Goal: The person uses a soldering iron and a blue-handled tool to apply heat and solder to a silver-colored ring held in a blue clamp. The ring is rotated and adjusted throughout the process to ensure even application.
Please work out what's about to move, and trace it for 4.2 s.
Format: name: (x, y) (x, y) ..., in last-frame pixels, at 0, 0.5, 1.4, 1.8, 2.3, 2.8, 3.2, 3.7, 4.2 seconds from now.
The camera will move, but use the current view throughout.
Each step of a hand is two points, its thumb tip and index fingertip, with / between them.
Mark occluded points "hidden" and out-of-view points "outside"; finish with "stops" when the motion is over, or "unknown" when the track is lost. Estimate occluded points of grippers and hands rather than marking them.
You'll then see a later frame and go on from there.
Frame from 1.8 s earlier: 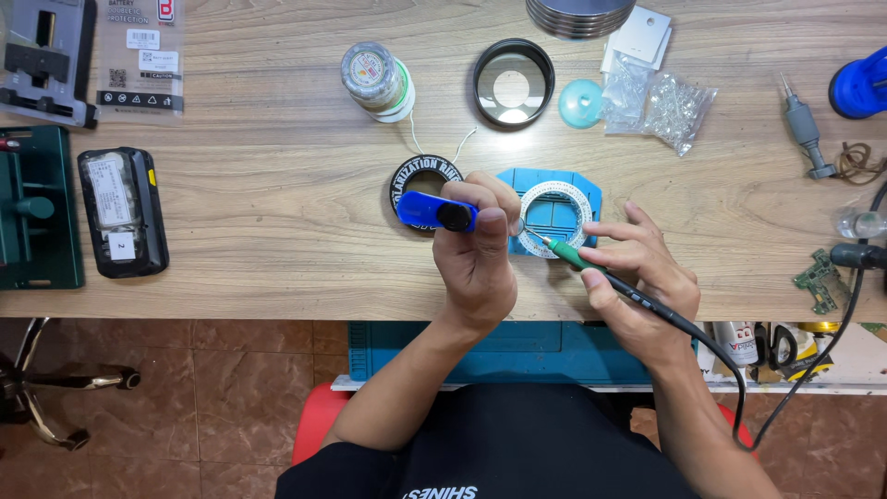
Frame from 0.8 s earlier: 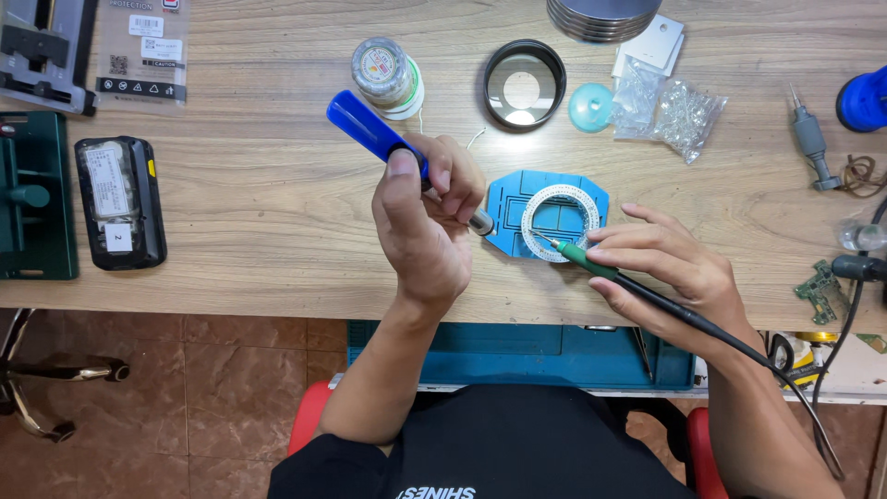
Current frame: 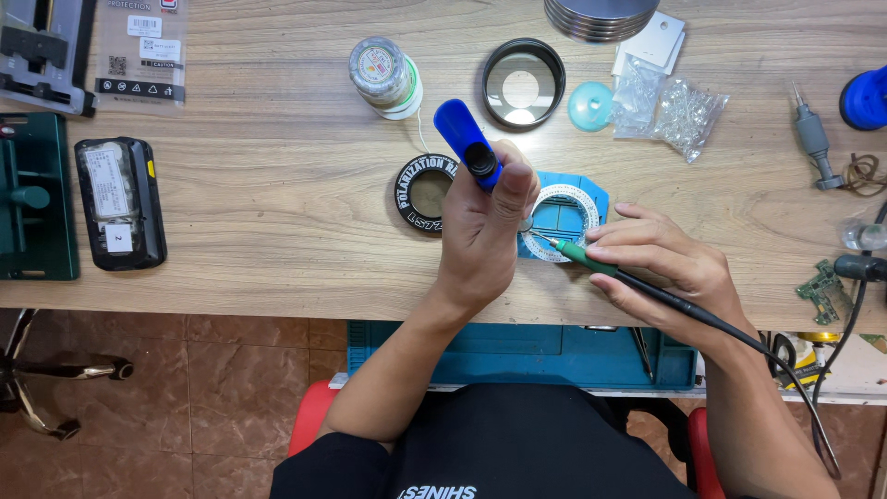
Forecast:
blue desoldering pump: (488, 175) (495, 169) (453, 166) (480, 163) (450, 157) (425, 201) (484, 239) (489, 231) (480, 239)
green and black soldering iron: (629, 279) (631, 278) (625, 281) (618, 286) (615, 288) (615, 246) (645, 254) (644, 263) (639, 259)
silver-white LED ring: (560, 222) (560, 222) (560, 222) (560, 222) (560, 222) (564, 228) (578, 233) (579, 232) (581, 224)
left hand: (518, 171)/(523, 183) (526, 169)/(532, 181) (429, 156)/(476, 181) (486, 155)/(509, 182) (455, 147)/(482, 173) (479, 189)/(459, 196) (545, 233)/(549, 235) (547, 231)/(549, 238) (555, 235)/(555, 230)
right hand: (591, 280)/(589, 256) (592, 280)/(590, 256) (593, 275)/(597, 247) (580, 273)/(586, 258) (577, 276)/(580, 261) (542, 271)/(581, 216) (560, 283)/(627, 239) (554, 281)/(623, 241) (551, 273)/(620, 235)

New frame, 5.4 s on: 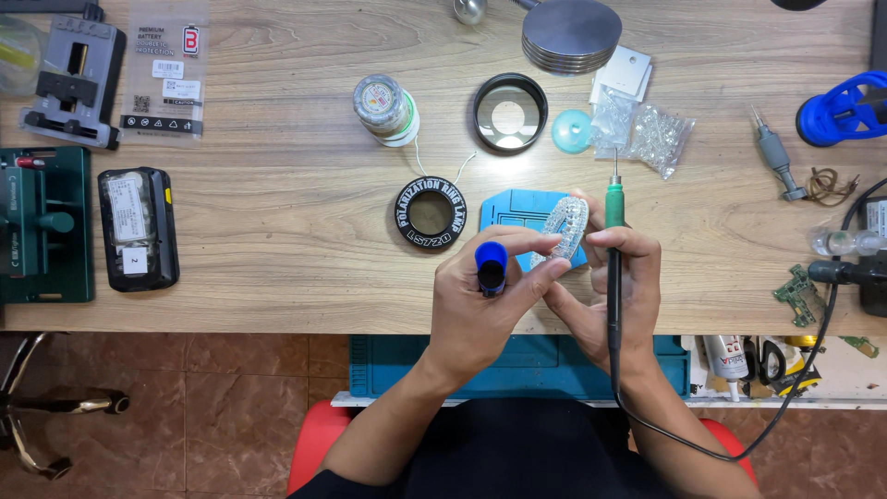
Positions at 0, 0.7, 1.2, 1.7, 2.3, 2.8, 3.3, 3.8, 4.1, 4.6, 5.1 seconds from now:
blue desoldering pump: (491, 279) (477, 257) (419, 201) (422, 152) (441, 152) (443, 152) (447, 153) (447, 153) (439, 151) (451, 155) (468, 155)
green and black soldering iron: (614, 258) (624, 265) (587, 261) (598, 295) (590, 289) (610, 259) (612, 253) stops
silver-white LED ring: (559, 234) (562, 241) (551, 241) (546, 240) (546, 240) (545, 240) (542, 246) (536, 248) stops
left hand: (565, 261)/(552, 234) (545, 248)/(539, 229) (426, 192)/(446, 166) (428, 152)/(442, 103) (454, 151)/(480, 129) (457, 152)/(483, 130) (464, 151)/(487, 132) (462, 150)/(485, 132) (456, 147)/(476, 129) (469, 151)/(486, 137) (486, 151)/(502, 143)
right hand: (533, 283)/(596, 244) (534, 281)/(601, 244) (527, 270)/(564, 236) (563, 281)/(571, 262) (560, 282)/(561, 265) (574, 266)/(569, 247) (574, 265)/(566, 242) (575, 257)/(567, 235) stops

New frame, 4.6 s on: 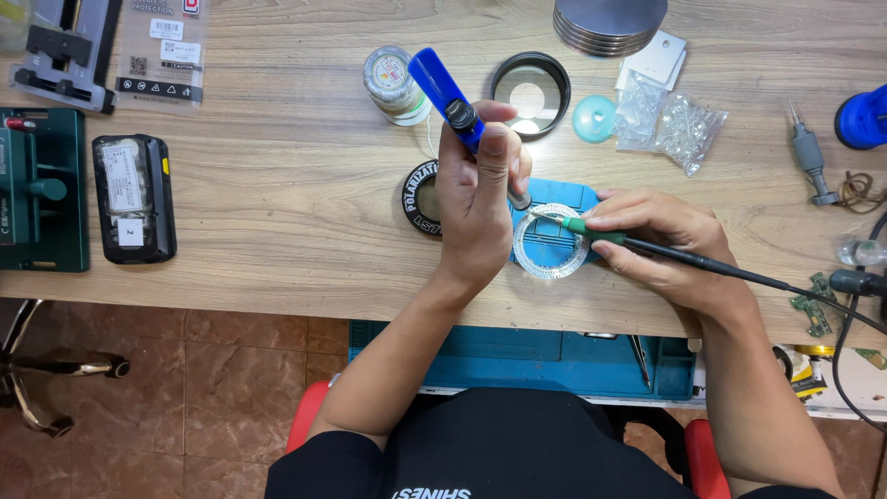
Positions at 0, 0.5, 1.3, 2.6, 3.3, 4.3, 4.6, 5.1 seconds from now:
blue desoldering pump: (473, 136) (491, 137) (445, 140) (481, 127) (503, 124) (455, 146) (467, 121) (508, 110)
green and black soldering iron: (636, 243) (638, 244) (639, 263) (635, 258) (635, 257) (639, 262) (636, 261) (634, 258)
left hand: (493, 132)/(511, 118) (511, 133)/(528, 125) (440, 122)/(465, 155) (476, 110)/(506, 142) (528, 112)/(530, 135) (412, 92)/(466, 175) (457, 92)/(488, 133) (518, 93)/(535, 128)

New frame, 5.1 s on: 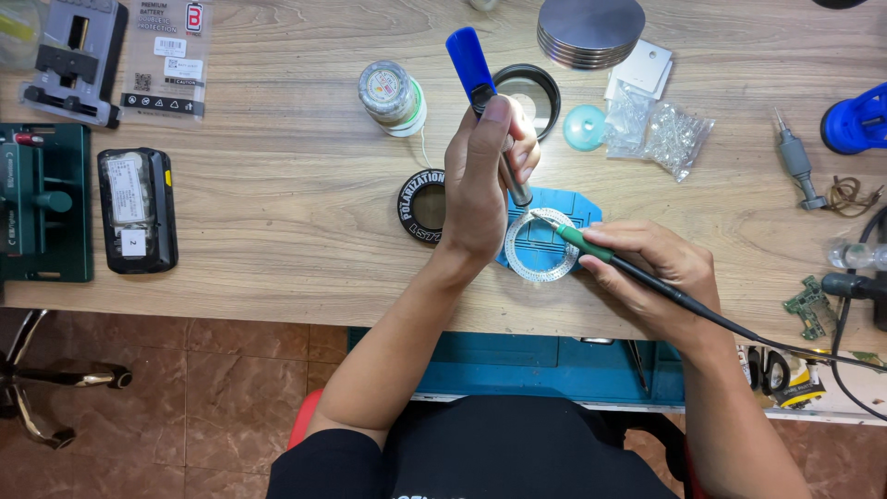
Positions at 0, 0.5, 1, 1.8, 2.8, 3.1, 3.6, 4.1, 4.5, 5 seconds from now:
blue desoldering pump: (492, 122) (501, 125) (490, 121) (509, 123) (468, 119) (491, 126) (490, 127) (491, 126) (497, 125) (510, 119)
left hand: (500, 106)/(519, 138) (529, 106)/(523, 135) (514, 103)/(514, 134) (540, 108)/(540, 121) (458, 90)/(489, 137) (478, 98)/(518, 140) (479, 97)/(517, 139) (479, 97)/(518, 137) (486, 93)/(522, 134) (505, 95)/(537, 137)

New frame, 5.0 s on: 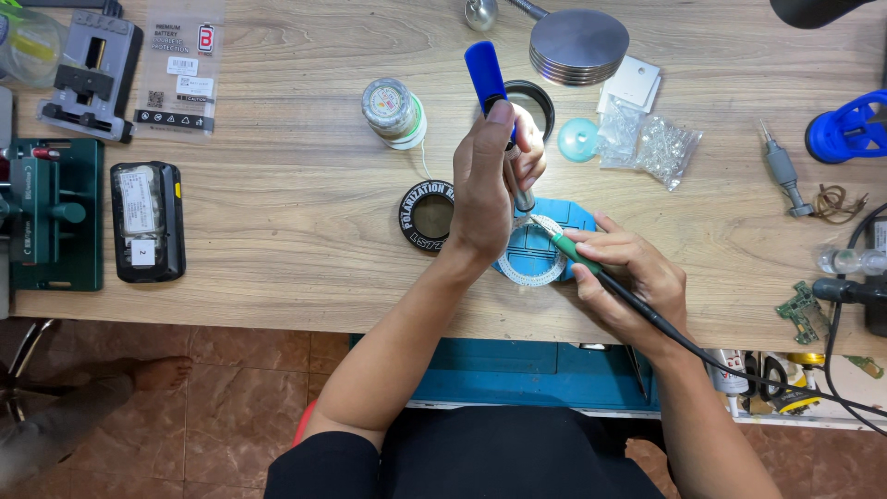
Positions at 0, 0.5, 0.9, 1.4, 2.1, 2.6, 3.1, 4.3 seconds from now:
blue desoldering pump: (504, 132) (513, 130) (537, 137) (436, 140) (497, 244) (498, 243) (498, 241) (445, 182)
green and black soldering iron: (608, 279) (608, 278) (609, 279) (652, 264) (632, 247) (625, 253) (608, 265) (611, 265)
left hand: (499, 109)/(530, 148) (515, 112)/(541, 150) (573, 134)/(566, 155) (450, 115)/(472, 153) (526, 271)/(497, 256) (523, 269)/(506, 254) (522, 267)/(505, 252) (504, 178)/(474, 199)
right hand: (570, 261)/(577, 249) (571, 263)/(579, 248) (570, 265)/(578, 250) (608, 257)/(612, 230) (589, 236)/(591, 222) (583, 238)/(581, 225) (571, 254)/(572, 234) (581, 257)/(579, 236)

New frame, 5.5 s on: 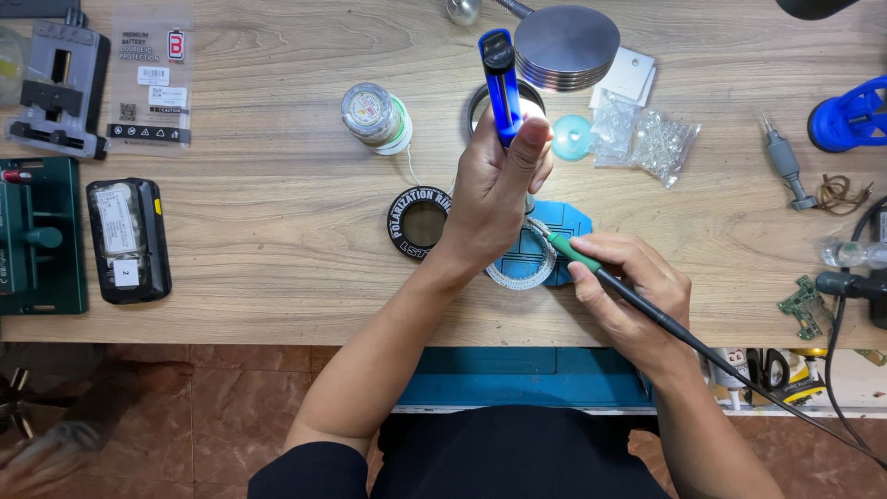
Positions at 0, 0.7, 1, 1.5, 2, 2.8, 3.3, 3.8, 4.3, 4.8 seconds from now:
blue desoldering pump: (511, 134) (393, 157) (457, 123) (497, 130) (518, 129) (531, 138) (441, 149) (435, 182) (462, 262) (465, 261)
green and black soldering iron: (607, 277) (639, 292) (611, 282) (602, 293) (602, 288) (602, 287) (634, 296) (584, 263) (592, 304) (604, 309)
silver-white LED ring: (521, 254) (521, 254) (521, 254) (521, 254) (521, 254) (521, 254) (521, 254) (521, 254) (535, 276) (553, 266)
left hand: (535, 122)/(549, 131) (294, 143)/(413, 194) (449, 93)/(474, 137) (490, 94)/(509, 133) (542, 104)/(524, 156) (561, 138)/(567, 156) (465, 136)/(485, 156) (499, 183)/(483, 169) (512, 259)/(523, 239) (522, 274)/(523, 247)
right hand: (575, 262)/(577, 240) (604, 280)/(607, 257) (578, 274)/(578, 247) (570, 284)/(573, 257) (571, 279)/(572, 253) (573, 273)/(575, 251) (601, 276)/(610, 251) (511, 291)/(557, 234) (523, 312)/(560, 287) (523, 305)/(582, 297)

